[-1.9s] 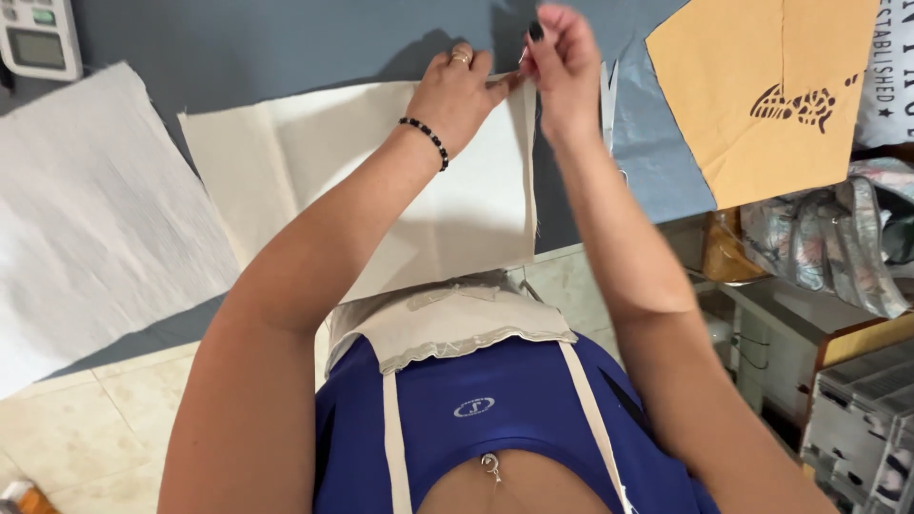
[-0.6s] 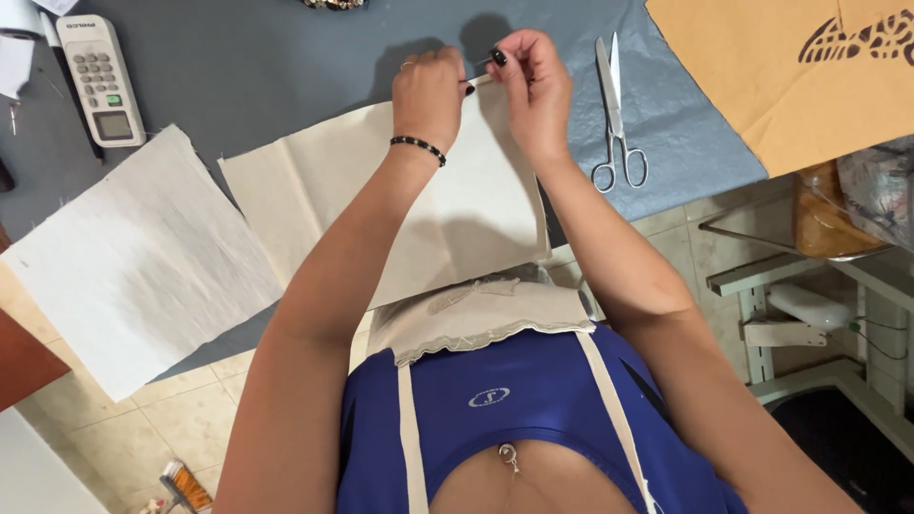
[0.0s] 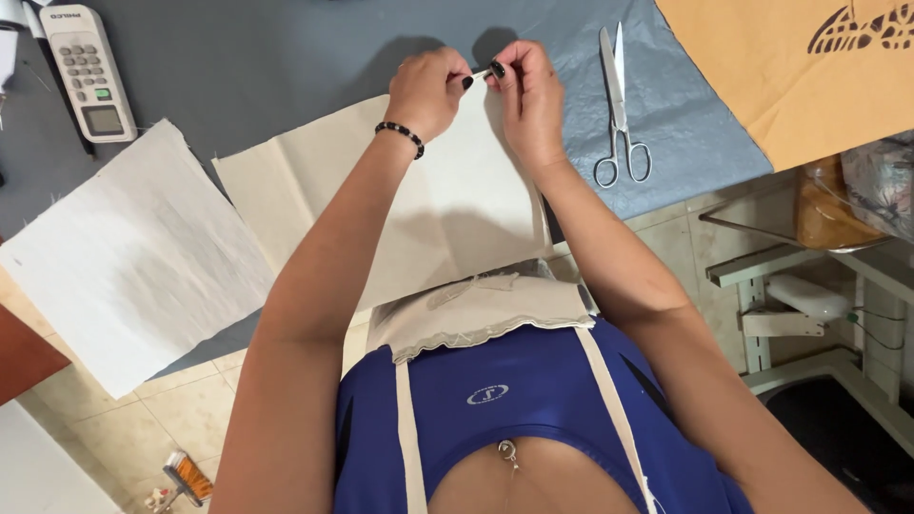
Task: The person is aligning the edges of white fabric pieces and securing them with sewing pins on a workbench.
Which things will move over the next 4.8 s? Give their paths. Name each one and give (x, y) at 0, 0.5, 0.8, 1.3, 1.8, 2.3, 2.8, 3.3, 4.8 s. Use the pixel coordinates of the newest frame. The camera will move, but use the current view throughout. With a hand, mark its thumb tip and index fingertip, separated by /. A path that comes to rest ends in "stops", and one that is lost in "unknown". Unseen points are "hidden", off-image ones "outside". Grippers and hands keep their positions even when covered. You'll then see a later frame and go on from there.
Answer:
cream fabric piece with folded hem: (388, 194) (390, 193) (391, 194) (390, 193) (393, 192) (432, 181) (423, 180) stops
left hand: (451, 77)/(466, 84) (465, 78)/(464, 88) (461, 81)/(467, 89) (457, 86)/(471, 91) (458, 91)/(475, 92) (398, 88)/(420, 75) (384, 97)/(412, 87) (441, 80)/(413, 93) (420, 96)/(444, 86)
right hand: (505, 62)/(500, 64) (499, 73)/(493, 71) (496, 67)/(495, 68) (491, 76)/(488, 83) (505, 74)/(504, 60) (567, 48)/(558, 36) (472, 54)/(458, 57) (473, 51)/(461, 55) (483, 56)/(484, 58)

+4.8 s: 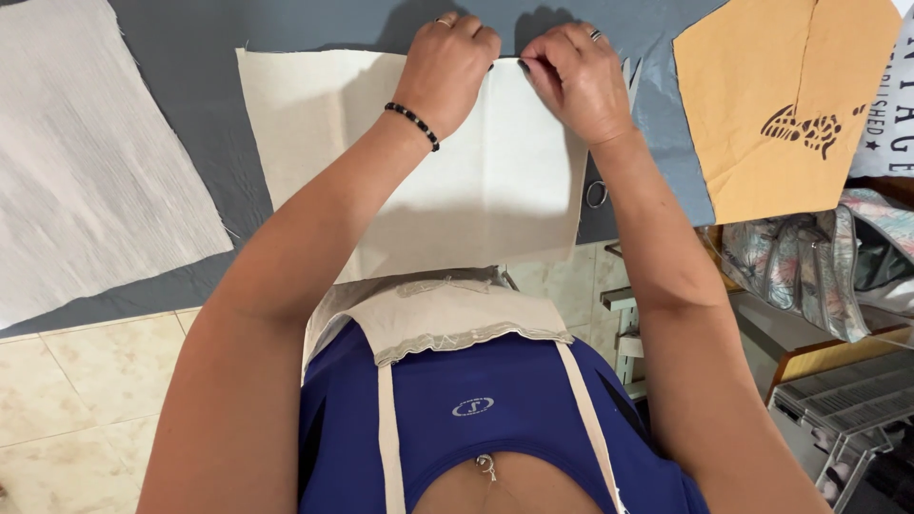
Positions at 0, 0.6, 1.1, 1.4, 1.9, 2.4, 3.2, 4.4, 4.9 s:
left hand: (440, 72)/(471, 70) (450, 68)/(480, 67) (470, 61)/(484, 69) (476, 65)/(491, 67) (480, 65)/(497, 61) (469, 65)/(477, 71) (409, 64)/(428, 82) (415, 56)/(436, 75) (423, 59)/(441, 72)
right hand: (530, 53)/(530, 56) (544, 58)/(536, 48) (542, 56)/(532, 60) (543, 61)/(530, 60) (584, 57)/(552, 50) (568, 60)/(536, 61) (491, 64)/(481, 64) (484, 63)/(483, 63) (486, 58)/(491, 65)

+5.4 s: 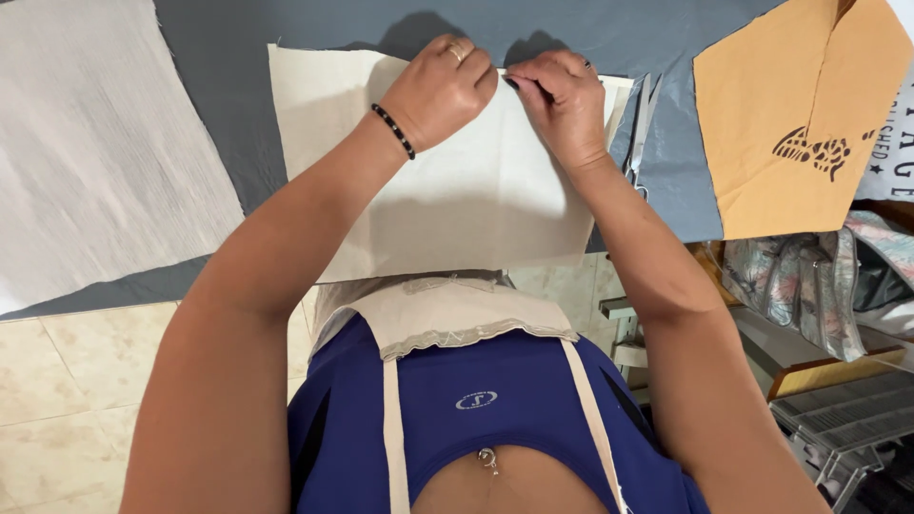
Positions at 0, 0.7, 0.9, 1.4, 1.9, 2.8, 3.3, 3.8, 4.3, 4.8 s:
cream fabric piece with folded hem: (450, 167) (448, 166) (448, 166) (447, 165) (446, 165) (442, 169) (451, 168) (456, 168) (467, 175) (465, 173)
ball-head sewing pin: hidden hidden hidden hidden hidden hidden hidden (547, 64) (538, 77) (526, 75)
left hand: (465, 59)/(476, 78) (462, 68)/(476, 74) (464, 69)/(479, 72) (467, 70)/(486, 70) (468, 73)/(482, 70) (466, 81)/(477, 83) (488, 75)/(466, 92) (480, 76)/(476, 58) (473, 66)/(482, 78) (480, 69)/(483, 77)
right hand: (517, 72)/(514, 71) (545, 78)/(519, 68) (542, 79)/(521, 65) (533, 86)/(498, 70) (525, 75)/(501, 71) outside (563, 26)/(558, 28) (569, 49)/(561, 51) (560, 66)/(552, 73) (548, 69)/(543, 79)

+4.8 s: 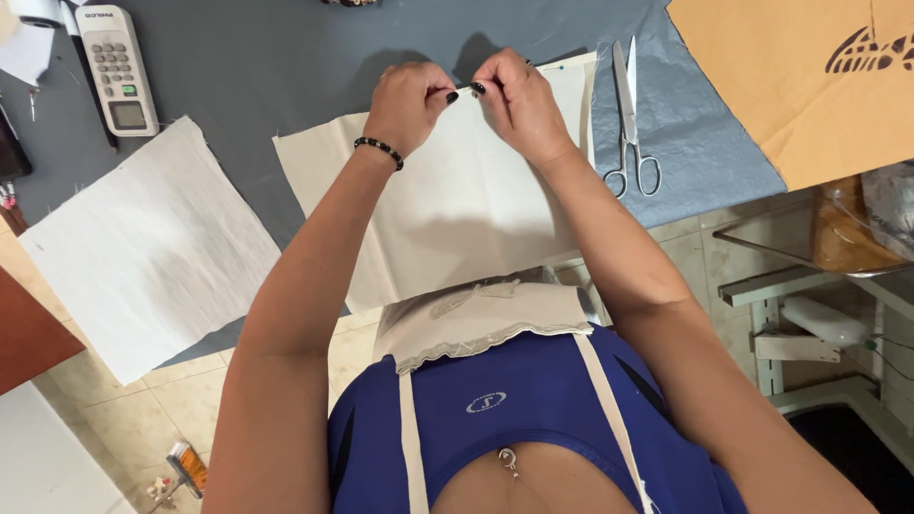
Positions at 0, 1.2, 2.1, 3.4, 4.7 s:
cream fabric piece with folded hem: (448, 190) (444, 185) (414, 196) stops
left hand: (446, 93)/(450, 100) (440, 101)/(457, 106) (334, 123)/(357, 117) (362, 130)/(376, 138) (350, 132)/(364, 130)
right hand: (485, 77)/(487, 86) (488, 86)/(482, 94) (437, 95)/(424, 87) (387, 115)/(380, 115) (437, 112)/(408, 110)

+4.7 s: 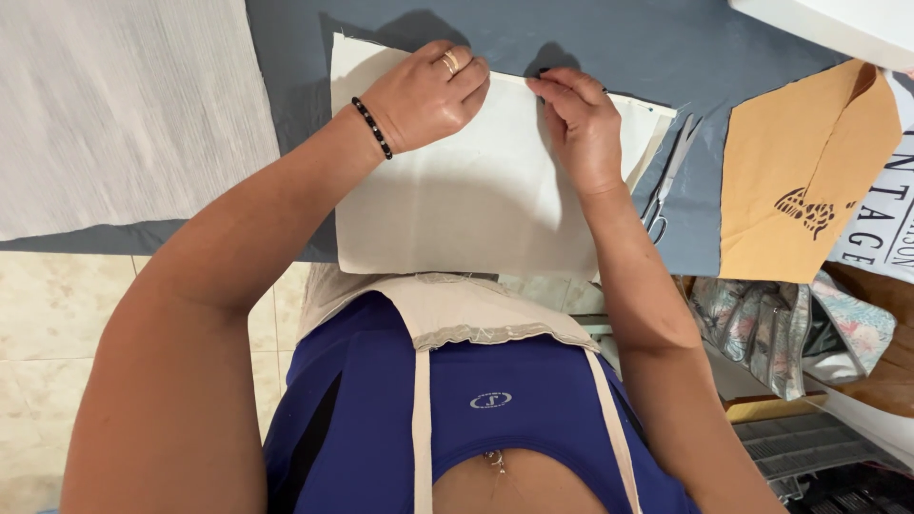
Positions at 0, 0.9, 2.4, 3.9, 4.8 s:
left hand: (466, 71)/(477, 76) (466, 69)/(486, 69) (465, 77)/(485, 74) (403, 61)/(434, 68) (431, 64)/(449, 63)
right hand: (551, 97)/(532, 82) (540, 75)/(534, 76) (569, 93)/(548, 81) (478, 68)/(473, 65) (503, 86)/(463, 68)

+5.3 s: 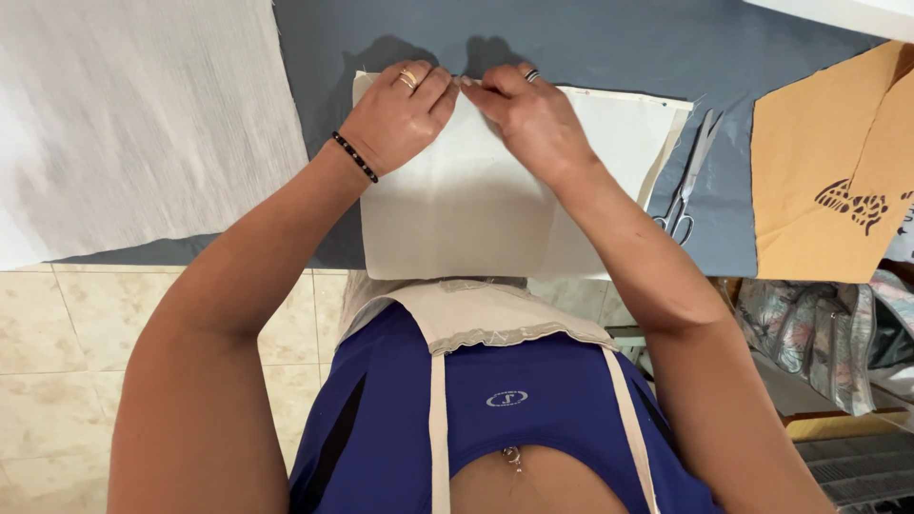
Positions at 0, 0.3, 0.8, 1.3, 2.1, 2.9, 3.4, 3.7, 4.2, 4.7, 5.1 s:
cream fabric piece with folded hem: (508, 181) (508, 176) (500, 181) (504, 177) (528, 198) (532, 200) (537, 198) (543, 199) (549, 201) (530, 196) (490, 181)
ball-head sewing pin: hidden hidden hidden hidden (501, 94) (503, 104) (517, 107) (517, 107) (514, 117) hidden hidden
left hand: (438, 82)/(454, 78) (437, 84)/(453, 77) (423, 82)/(437, 88) (446, 100)/(440, 100) (461, 89)/(454, 85) (465, 95)/(466, 103) (468, 95)/(472, 104) (480, 101)/(489, 111) (488, 109)/(504, 114) (403, 79)/(427, 88) (357, 70)/(381, 69)
right hand: (498, 97)/(469, 81) (502, 96)/(483, 85) outside unknown

